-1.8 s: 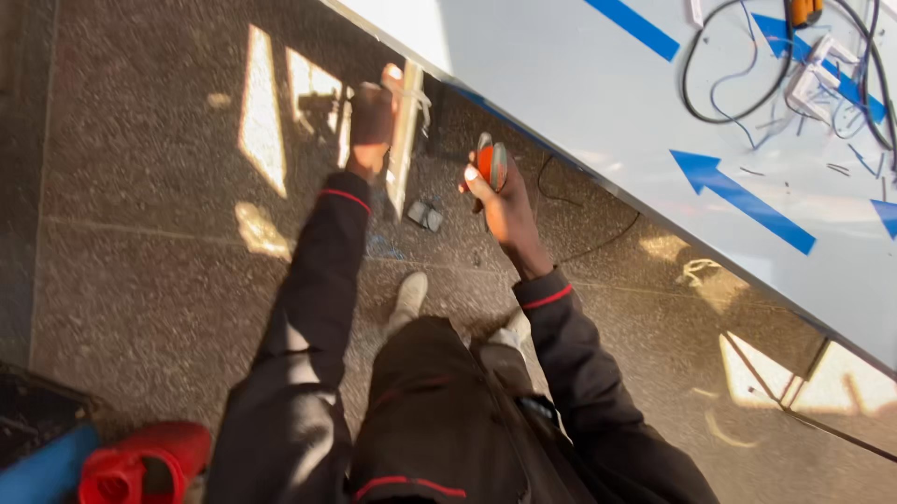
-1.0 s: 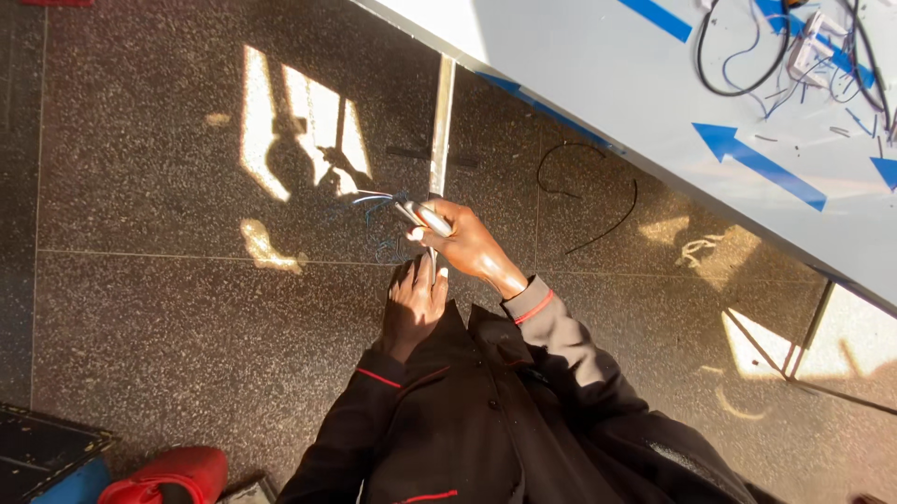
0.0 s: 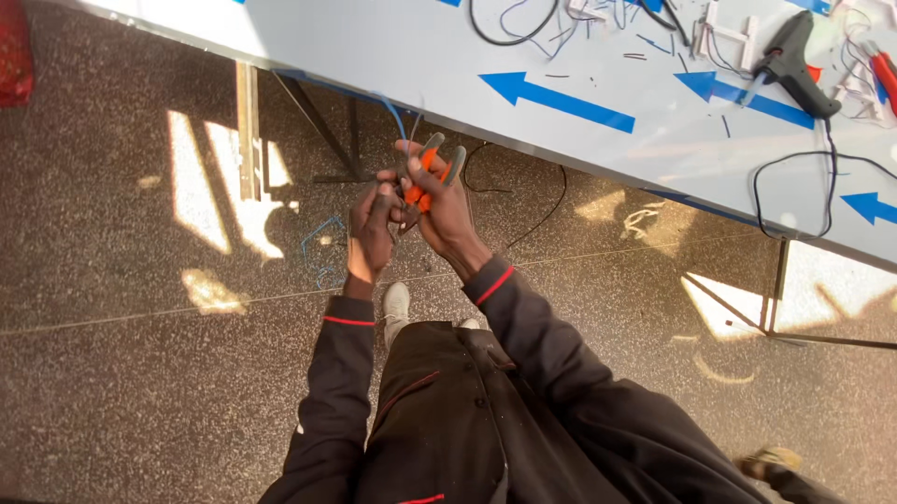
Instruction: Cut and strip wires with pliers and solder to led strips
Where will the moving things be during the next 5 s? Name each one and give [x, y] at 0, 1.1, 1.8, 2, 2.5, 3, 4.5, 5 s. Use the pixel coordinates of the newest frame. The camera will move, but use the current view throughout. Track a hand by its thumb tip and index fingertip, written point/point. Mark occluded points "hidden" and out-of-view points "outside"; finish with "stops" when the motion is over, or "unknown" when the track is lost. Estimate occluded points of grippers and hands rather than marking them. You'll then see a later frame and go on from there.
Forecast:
orange-handled pliers: [426, 182] [509, 184] [520, 22] [516, 26] [422, 44] [518, 33] outside outside
knotted black cable with exposed inner wires: [401, 189] [285, 84] outside outside outside [483, 60] [491, 8] outside
left hand: [386, 186]/[399, 208] outside outside outside outside [479, 47]/[474, 43] outside/[477, 7] outside
right hand: [410, 160]/[397, 141] [479, 150]/[491, 171] outside [493, 18]/[492, 4] [389, 44]/[399, 37] [487, 46]/[488, 29] outside outside

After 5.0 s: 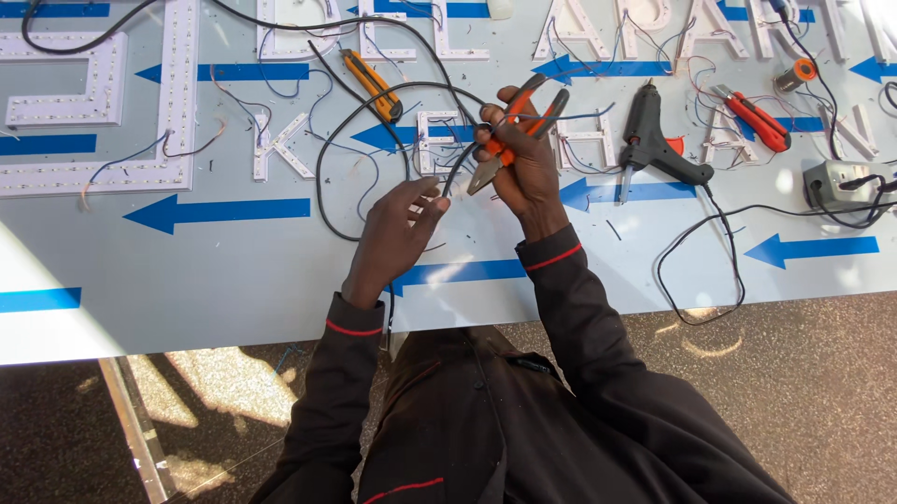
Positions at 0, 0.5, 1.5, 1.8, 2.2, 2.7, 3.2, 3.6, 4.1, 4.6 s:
orange-handled pliers: [507, 140] [495, 214] [504, 168] [569, 154] [681, 130] [583, 174] [559, 186] [613, 186] [610, 182] [556, 126]
knotted black cable with exposed inner wires: [447, 189] [422, 193] [431, 192] [383, 198] [409, 213] [471, 156] [529, 167] [549, 171] [503, 187] [503, 179]
left hand: [444, 199]/[439, 180] [416, 145]/[428, 147] [443, 198]/[442, 198] [401, 172]/[402, 174] [424, 183]/[431, 176] [530, 60]/[535, 56] [572, 67]/[580, 66] [607, 50]/[607, 31] [523, 71]/[529, 64] [524, 65]/[531, 39]
right hand: [496, 124]/[503, 95] [476, 197]/[482, 181] [485, 148]/[486, 136] [548, 140]/[556, 124] [693, 99]/[682, 90] [598, 162]/[603, 150] [554, 214]/[570, 178] [612, 192]/[594, 188] [609, 186]/[592, 160] [552, 142]/[539, 125]

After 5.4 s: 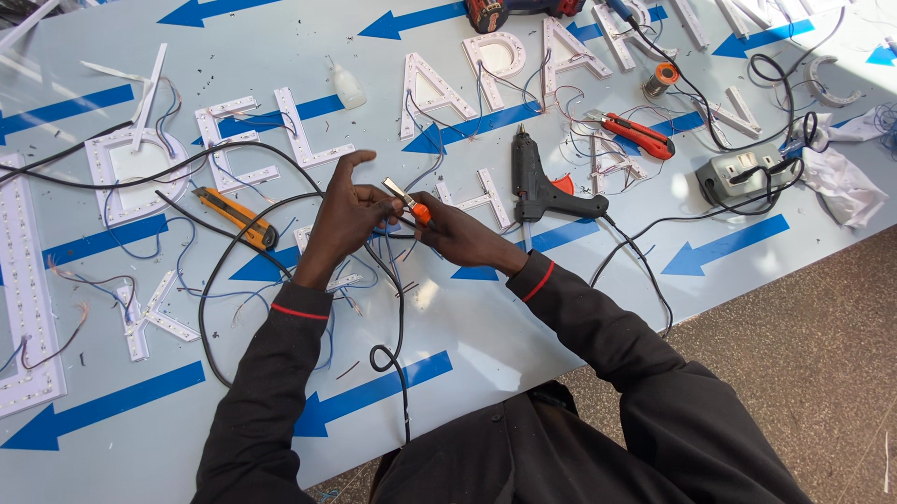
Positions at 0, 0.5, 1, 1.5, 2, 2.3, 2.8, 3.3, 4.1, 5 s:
orange-handled pliers: [412, 207] [416, 216] [428, 186] [422, 203] [417, 179] [423, 179] [428, 191] [465, 185] [507, 215] [456, 284]
knotted black cable with exposed inner wires: [398, 297] [410, 303] [393, 291] [402, 298] [410, 301] [408, 307] [405, 318] [421, 332] [433, 337] [428, 341]
left hand: [396, 203]/[372, 155] [405, 207]/[409, 219] [359, 194]/[371, 202] [374, 201]/[386, 208] [395, 198]/[405, 205] [392, 207]/[402, 212] [408, 224]/[415, 242] [352, 292]/[398, 256] [429, 367]/[443, 349] [429, 359]/[440, 338]
right hand: [424, 237]/[404, 204] [412, 233]/[406, 212] [427, 199]/[425, 180] [452, 207]/[419, 188] [404, 204]/[403, 186] [403, 206]/[401, 184] [414, 213]/[410, 193] [440, 199]/[443, 177] [483, 221]/[490, 203] [459, 300]/[454, 279]

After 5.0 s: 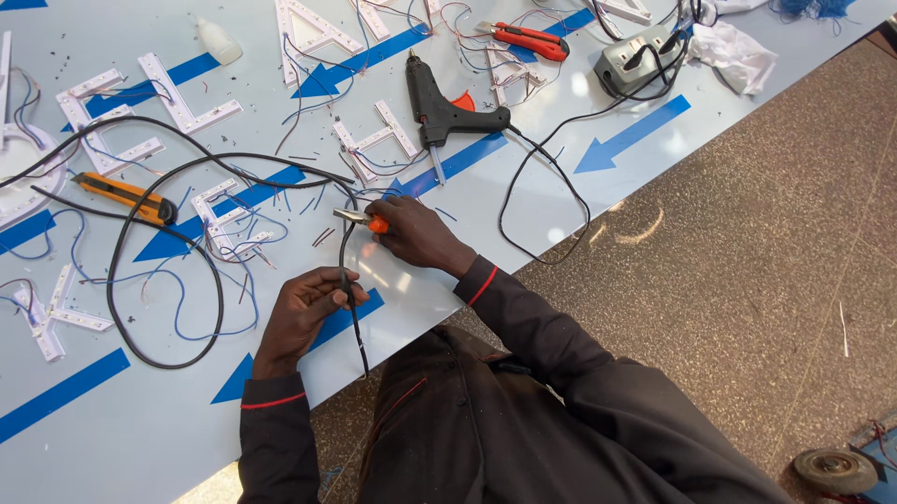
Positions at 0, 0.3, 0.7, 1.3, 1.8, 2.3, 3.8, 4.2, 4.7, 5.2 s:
orange-handled pliers: [370, 221] [400, 224] [421, 232] stops
knotted black cable with exposed inner wires: [345, 277] [358, 278] [356, 302] [294, 409] outside outside outside outside outside outside
left hand: [347, 293]/[359, 273] [364, 291]/[368, 277] [375, 310]/[368, 305] [332, 430]/[313, 431] outside outside outside outside outside outside
right hand: [378, 238]/[368, 218] [404, 244]/[397, 219] [391, 274]/[365, 252] [312, 394]/[300, 403] outside outside outside outside outside outside

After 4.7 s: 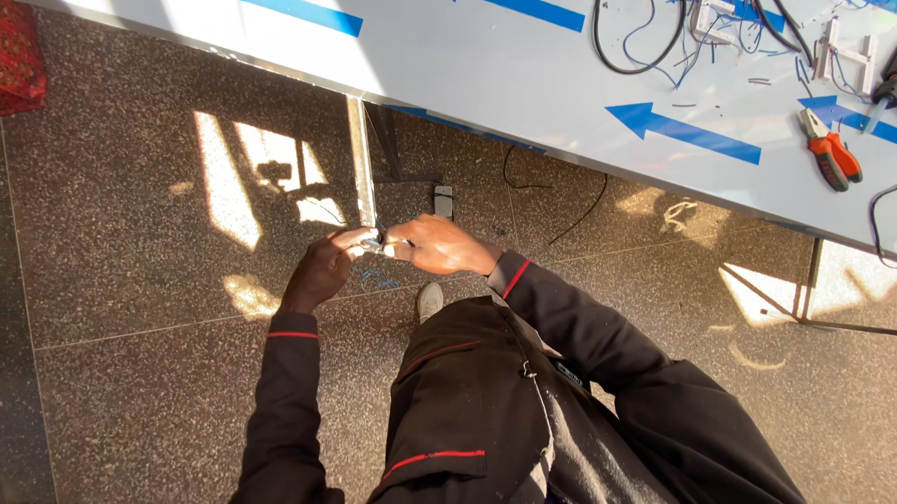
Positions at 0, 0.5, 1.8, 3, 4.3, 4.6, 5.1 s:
orange-handled pliers: [828, 147] [828, 147] [807, 141] outside outside outside outside
knotted black cable with exposed inner wires: [370, 245] [373, 136] [451, 99] [451, 99] hidden hidden hidden
short blue wire piece: hidden hidden [774, 109] [763, 29] hidden outside outside
left hand: [356, 246]/[374, 231] [349, 153]/[362, 129] [778, 112]/[785, 107] [770, 31]/[769, 34] [824, 19]/[838, 11] outside outside
right hand: [390, 247]/[402, 253] [398, 133]/[395, 139] [795, 162]/[823, 132] outside outside outside outside

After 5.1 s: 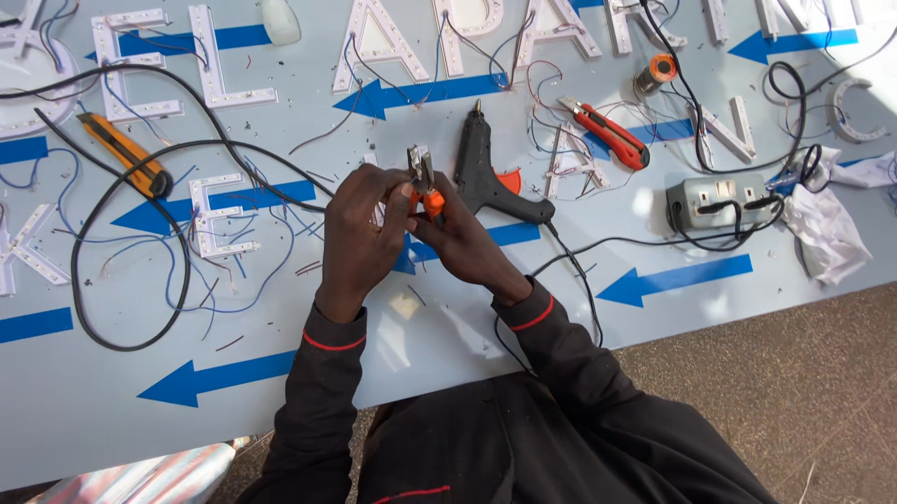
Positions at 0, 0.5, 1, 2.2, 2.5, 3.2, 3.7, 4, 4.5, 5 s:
orange-handled pliers: [428, 192] [422, 223] [428, 205] [453, 183] [447, 168] [440, 170] [407, 191] [367, 199] [414, 204] [450, 195]
short blue wire piece: [411, 196] [401, 232] [403, 202] [324, 96] [400, 138] [414, 181] [347, 186] [307, 163] [310, 193] [343, 121]
left hand: [408, 188]/[413, 181] [402, 239]/[413, 234] [402, 194]/[390, 193] [348, 139]/[374, 140] [387, 171]/[397, 175] [352, 164]/[340, 151] [377, 189]/[388, 177] [307, 166]/[335, 174] [264, 156]/[291, 161] [344, 120]/[345, 122]
right hand: [411, 221]/[406, 175] [401, 219]/[400, 199] [414, 202]/[420, 186] [431, 177]/[424, 163] [432, 192]/[420, 158] [425, 184]/[424, 170] [387, 226]/[379, 198] [363, 233]/[351, 201] [386, 210]/[401, 187] [424, 222]/[422, 181]

